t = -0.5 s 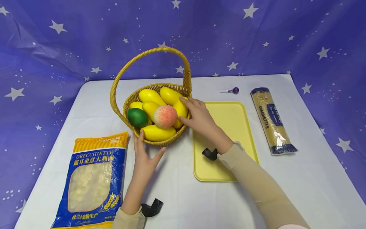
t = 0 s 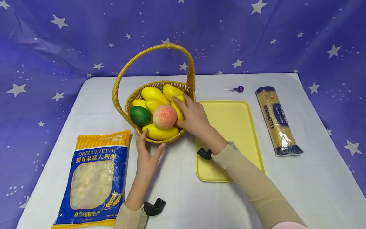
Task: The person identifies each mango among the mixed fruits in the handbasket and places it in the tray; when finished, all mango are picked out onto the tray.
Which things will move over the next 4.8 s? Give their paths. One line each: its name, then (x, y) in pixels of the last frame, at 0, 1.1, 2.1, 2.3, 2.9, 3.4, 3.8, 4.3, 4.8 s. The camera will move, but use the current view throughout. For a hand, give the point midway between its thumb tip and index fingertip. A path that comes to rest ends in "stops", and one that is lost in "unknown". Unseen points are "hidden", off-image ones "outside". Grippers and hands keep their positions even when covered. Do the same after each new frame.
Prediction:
yellow mango: (178, 107) (208, 94) (203, 110) stops
right hand: (173, 109) (210, 91) (208, 105) (210, 105) (207, 92) (164, 101) (152, 106) stops

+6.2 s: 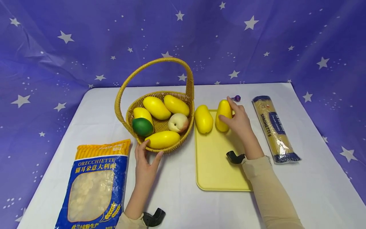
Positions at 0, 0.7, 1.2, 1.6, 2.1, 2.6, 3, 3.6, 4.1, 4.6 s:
right hand: (224, 106) (220, 107) (220, 107) (215, 102) (182, 118) (160, 134) (157, 140) (158, 140) (159, 139) (160, 135)

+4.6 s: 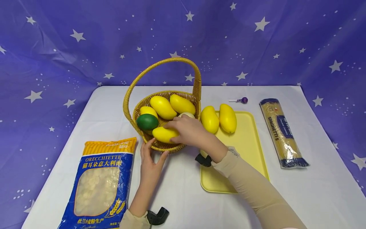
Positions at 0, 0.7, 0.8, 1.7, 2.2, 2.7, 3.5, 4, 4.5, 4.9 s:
yellow mango: (168, 135) (193, 108) (204, 104) (246, 120) stops
right hand: (166, 134) (194, 106) (205, 102) (252, 115) (251, 116) (253, 116) (218, 99) (180, 99) (175, 102) (174, 104)

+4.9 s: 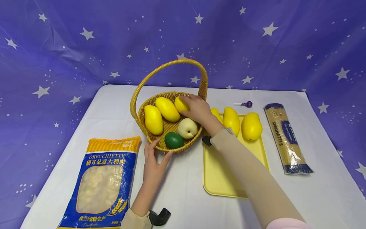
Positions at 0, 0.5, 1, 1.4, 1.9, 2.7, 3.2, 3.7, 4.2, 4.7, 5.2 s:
yellow mango: (184, 106) (183, 104) (189, 100) (217, 117) (218, 149) (211, 155) stops
right hand: (179, 105) (179, 100) (186, 95) (216, 110) (216, 141) (208, 144) (211, 143) (202, 133) (173, 104) (169, 105) (168, 109)

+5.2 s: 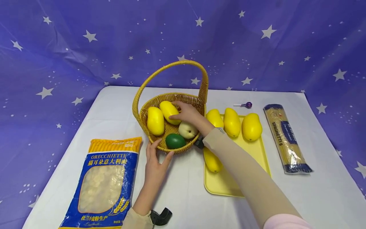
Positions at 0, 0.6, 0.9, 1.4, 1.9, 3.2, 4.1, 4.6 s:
yellow mango: (170, 113) (171, 112) (172, 111) (177, 99) (214, 108) (236, 156) (234, 153) (233, 154)
right hand: (169, 109) (170, 109) (171, 108) (178, 98) (218, 104) (239, 157) (235, 153) (222, 137)

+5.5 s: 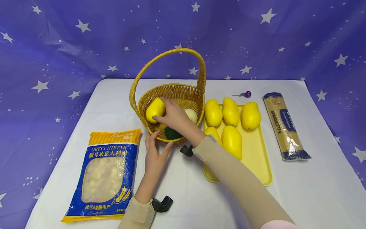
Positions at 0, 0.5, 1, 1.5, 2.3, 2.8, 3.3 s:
yellow mango: (156, 110) (154, 110) (154, 109) (155, 106) (207, 100) (252, 127) (253, 146)
right hand: (156, 107) (152, 106) (152, 108) (153, 104) (211, 99) (256, 128) (257, 147)

